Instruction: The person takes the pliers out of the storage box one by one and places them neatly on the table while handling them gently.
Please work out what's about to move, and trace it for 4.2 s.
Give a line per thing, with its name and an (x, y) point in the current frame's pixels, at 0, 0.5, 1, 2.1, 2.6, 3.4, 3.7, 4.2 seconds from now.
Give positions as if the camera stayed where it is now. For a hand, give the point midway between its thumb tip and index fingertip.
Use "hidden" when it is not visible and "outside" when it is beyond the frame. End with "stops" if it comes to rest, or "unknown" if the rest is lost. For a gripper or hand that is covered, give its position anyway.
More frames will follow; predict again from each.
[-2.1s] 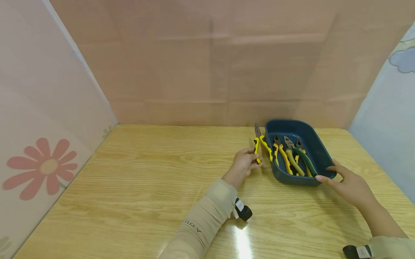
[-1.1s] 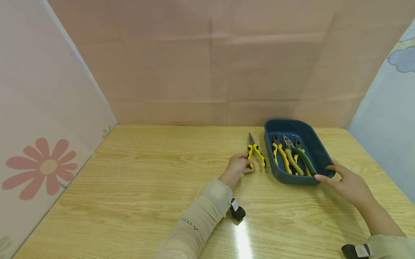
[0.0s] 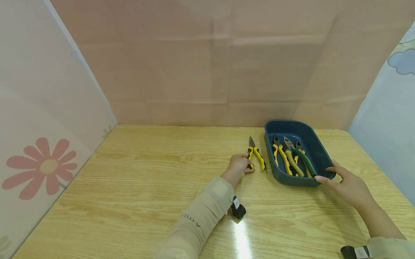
left hand: (255, 159) (255, 159) (254, 160) (252, 162) (254, 160) (263, 151) (266, 151) unknown

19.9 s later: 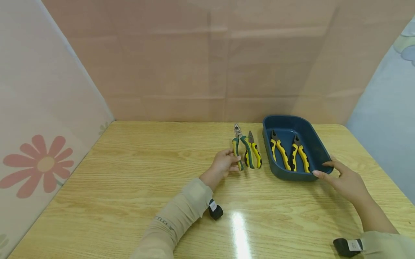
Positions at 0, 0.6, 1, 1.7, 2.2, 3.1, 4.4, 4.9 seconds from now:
green and yellow combination pliers: (241, 145) (235, 146) (232, 145) stops
left hand: (243, 154) (237, 154) (234, 154) (232, 154) stops

